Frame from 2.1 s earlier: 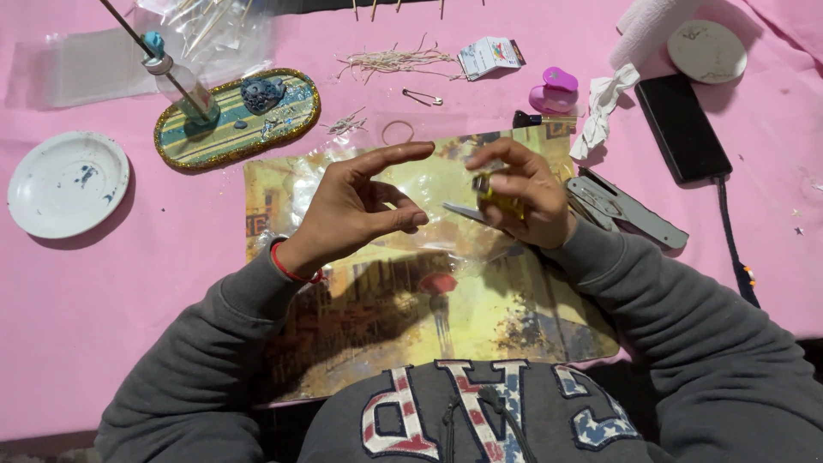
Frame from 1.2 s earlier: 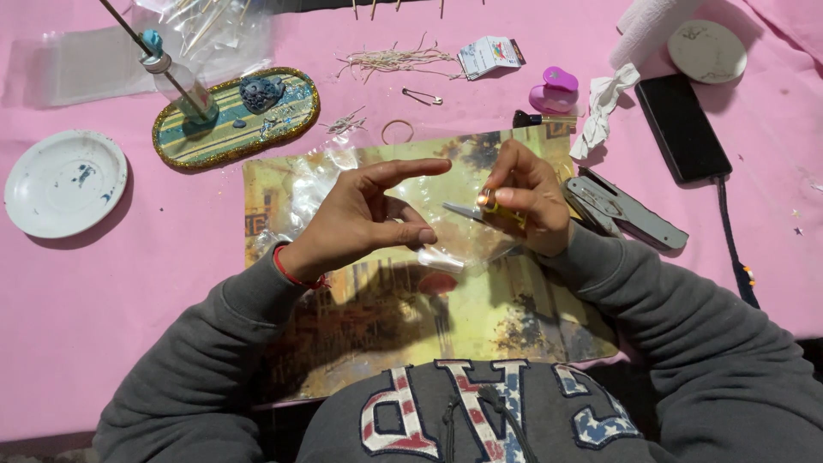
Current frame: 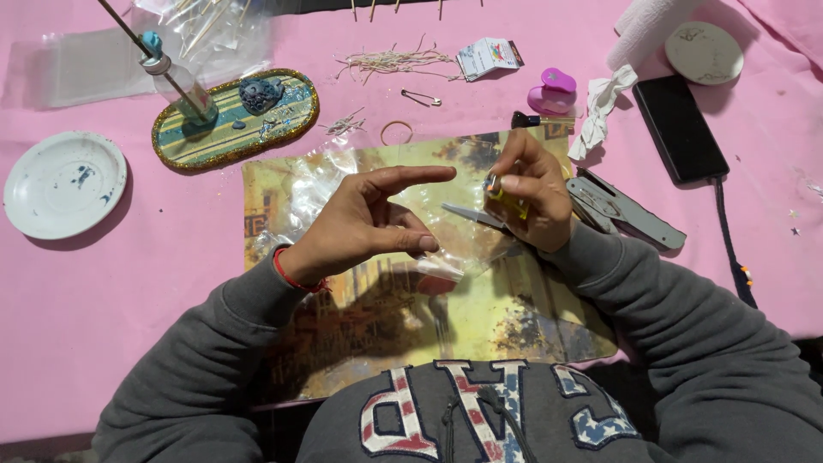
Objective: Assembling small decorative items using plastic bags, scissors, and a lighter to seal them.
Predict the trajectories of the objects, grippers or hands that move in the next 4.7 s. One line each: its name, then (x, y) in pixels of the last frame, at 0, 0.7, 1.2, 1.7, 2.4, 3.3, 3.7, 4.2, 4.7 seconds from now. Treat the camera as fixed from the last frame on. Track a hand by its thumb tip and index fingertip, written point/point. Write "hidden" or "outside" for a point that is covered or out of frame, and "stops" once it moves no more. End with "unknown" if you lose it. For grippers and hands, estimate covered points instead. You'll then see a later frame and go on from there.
yellow lighter: (507, 198) (488, 227) (498, 196) (475, 243) (495, 210) (504, 192) (515, 148) (498, 148) (485, 150)
clear plastic bag: (438, 225) (430, 208) (430, 209) (421, 193) (428, 204) (436, 222) (412, 201) (323, 200) (318, 223)
clear plastic bag: hidden hidden hidden hidden hidden hidden hidden (444, 200) (439, 172)
left hand: (429, 244)/(443, 175) (427, 229)/(434, 155) (428, 228)/(436, 157) (418, 215)/(421, 144) (422, 224)/(427, 154) (429, 240)/(442, 174) (412, 220)/(421, 158) (308, 225)/(310, 149) (355, 190)/(356, 170)
right hand: (506, 180)/(501, 169) (489, 217)/(481, 208) (499, 176)/(495, 168) (471, 228)/(462, 223) (493, 187)/(485, 179) (504, 173)/(499, 160) (498, 153)/(496, 148) (477, 152)/(485, 144) (467, 160)/(468, 149)

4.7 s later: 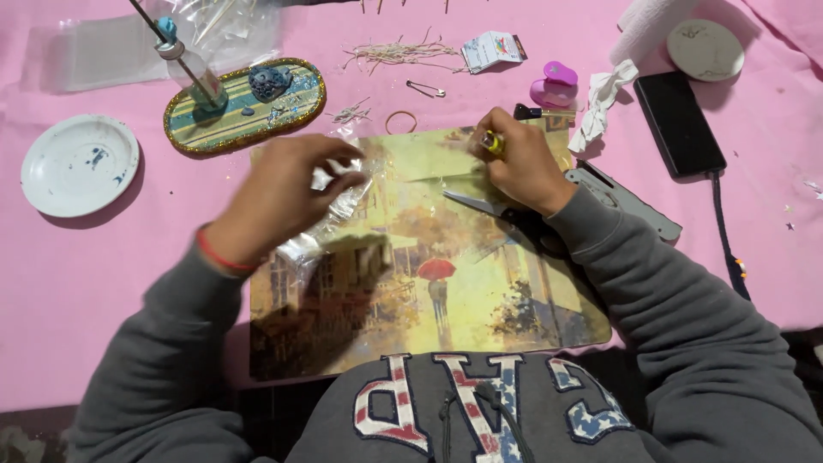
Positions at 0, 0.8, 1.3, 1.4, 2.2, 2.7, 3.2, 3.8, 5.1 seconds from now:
yellow lighter: (492, 143) (558, 117) (611, 83) (589, 94) (519, 148) (515, 169) (524, 175) stops
black-handled scissors: (514, 216) (514, 216) (514, 216) (514, 216) (514, 216) (514, 216) (533, 232) (588, 252) (595, 242)
clear plastic bag: (444, 165) (464, 132) (485, 173) (477, 199) (447, 225) (441, 230) (440, 232) stops
left hand: (359, 180)/(361, 159) (431, 167)/(425, 143) (426, 174)/(427, 167) (439, 202)/(437, 197) (441, 180)/(422, 162) (425, 165)/(428, 132) (435, 169)/(414, 162) (424, 179)/(420, 149) (424, 188)/(427, 151)
right hand: (472, 153)/(474, 142) (494, 128)/(506, 117) (554, 78)/(549, 97) (535, 94)/(533, 105) (477, 160)/(487, 147) (511, 199)/(521, 166) (551, 259)/(551, 229) (584, 298)/(547, 255) (647, 268)/(555, 280)

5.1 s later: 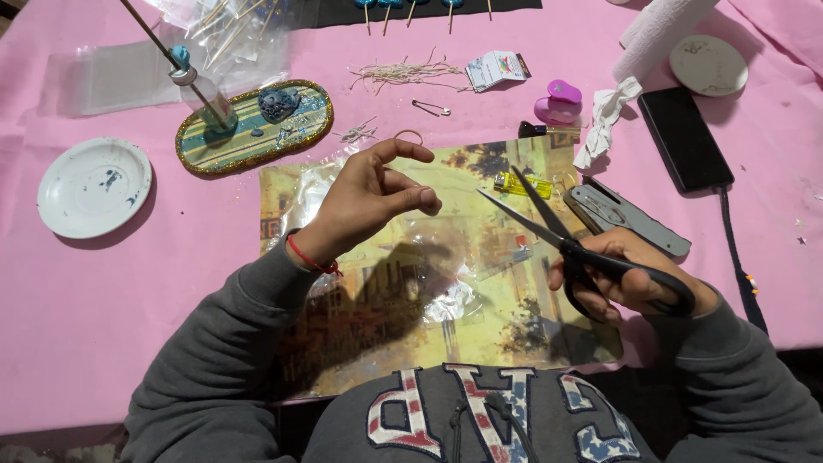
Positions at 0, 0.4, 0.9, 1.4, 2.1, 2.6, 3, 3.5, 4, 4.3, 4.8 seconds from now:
black-handled scissors: (575, 252) (567, 263) (550, 249) (545, 256) (537, 252) (528, 245) (518, 248) (527, 241) (524, 240) (524, 240) (509, 244)
clear plastic bag: (441, 244) (440, 241) (443, 241) (440, 241) (443, 245) (445, 252) (446, 262) (446, 264) (444, 268) stops
left hand: (426, 197)/(429, 161) (418, 185)/(419, 148) (425, 196)/(425, 157) (421, 189)/(418, 146) (431, 207)/(429, 153) (440, 233)/(441, 175) (457, 222)/(468, 210) (451, 245)/(452, 233) (459, 251)/(459, 242) (455, 246)/(456, 236) (464, 264)/(463, 256)
right hand: (646, 275)/(557, 287) (614, 287)/(558, 302) (594, 277)/(535, 286) (594, 279)/(533, 294) (598, 265)/(533, 286) (586, 255)/(533, 286) (567, 260)/(520, 286) (589, 259)/(504, 263) (595, 255)/(497, 225) (602, 265)/(532, 247) (561, 267)/(537, 257)

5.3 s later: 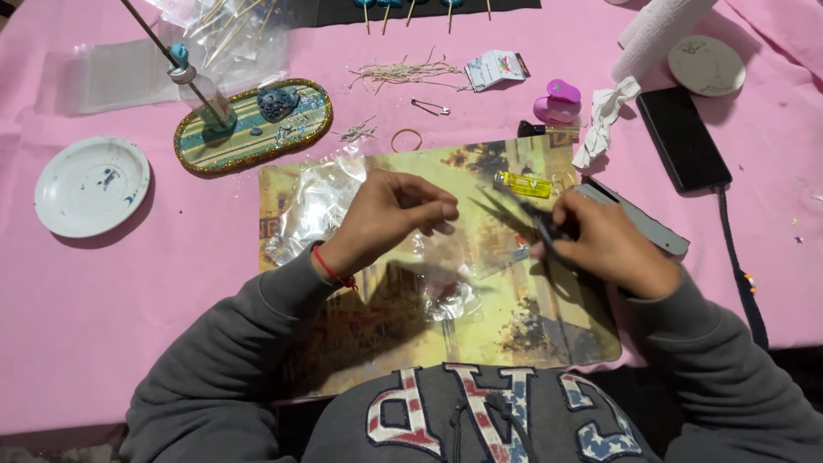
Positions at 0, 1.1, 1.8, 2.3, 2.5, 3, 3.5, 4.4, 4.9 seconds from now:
yellow lighter: (525, 185) (525, 185) (503, 150) (516, 173) (521, 180) (505, 229) (494, 219) (486, 231) (504, 204)
black-handled scissors: (540, 223) (524, 234) stops
clear plastic bag: (447, 255) (450, 243) (430, 225) (426, 212) (427, 213) (424, 211) (432, 217) (433, 220) (439, 234)
left hand: (454, 213)/(452, 203) (454, 224)/(471, 192) (437, 207)/(442, 142) (438, 209)/(441, 134) (438, 206)/(440, 130) (436, 207)/(440, 128) (439, 214)/(448, 140) (438, 215)/(448, 143) (447, 229)/(463, 158)
right hand: (540, 251)/(558, 225) (477, 159)/(477, 146) (492, 172)/(494, 150) (522, 156)/(498, 139) (523, 160)/(512, 147) (500, 211)/(490, 201) (491, 202)/(480, 193) (487, 220)/(477, 215) (500, 186)/(492, 176)

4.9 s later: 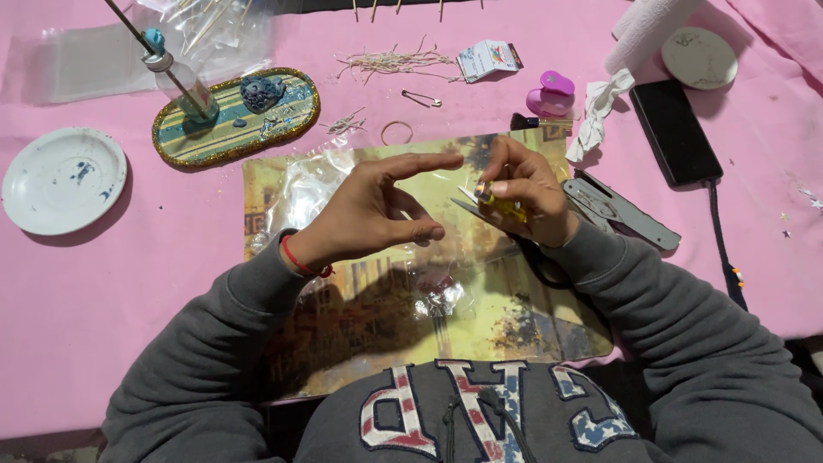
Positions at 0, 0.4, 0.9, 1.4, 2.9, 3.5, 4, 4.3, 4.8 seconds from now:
yellow lighter: (502, 202) (515, 179) (510, 188) (505, 207) (537, 165) (496, 165) (509, 199) (493, 237) (514, 189)
clear plastic bag: (435, 231) (440, 242) (440, 242) (432, 230) (444, 237) (427, 216) (423, 213) (425, 214) (431, 225)
left hand: (443, 227)/(459, 156) (449, 242)/(468, 169) (447, 242)/(466, 170) (438, 226)/(454, 153) (456, 223)/(469, 180) (437, 212)/(446, 135) (428, 208)/(438, 125) (431, 210)/(439, 126) (437, 224)/(451, 145)
right hand: (495, 184)/(487, 174) (515, 158)/(508, 146) (507, 169)/(502, 157) (513, 196)/(484, 178) (480, 161)/(518, 178) (493, 138)/(477, 131) (503, 179)/(496, 170) (484, 223)/(477, 216) (511, 168)/(502, 158)

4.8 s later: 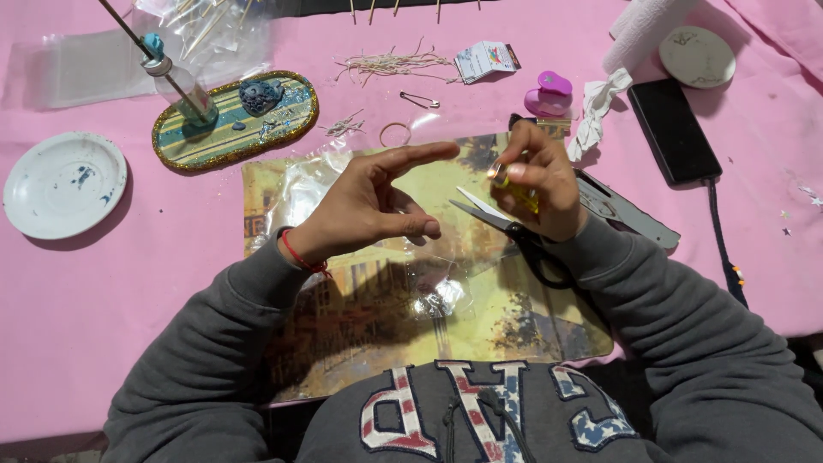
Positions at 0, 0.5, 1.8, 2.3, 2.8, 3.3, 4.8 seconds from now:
yellow lighter: (513, 188) (518, 173) (487, 229) (474, 242) (514, 179) (508, 183) hidden
clear plastic bag: (431, 225) (434, 229) (426, 218) (428, 219) (433, 228) (432, 230) (438, 247)
left hand: (436, 224)/(449, 144) (440, 233)/(455, 155) (430, 212)/(440, 131) (428, 214)/(441, 133) (437, 230)/(454, 152) (435, 231)/(452, 154) (432, 192)/(422, 177)
right hand: (510, 167)/(501, 158) (519, 151)/(513, 141) (482, 215)/(474, 208) (475, 234)/(466, 227) (515, 161)/(509, 155) (506, 167)/(502, 156) (451, 204)/(452, 181)

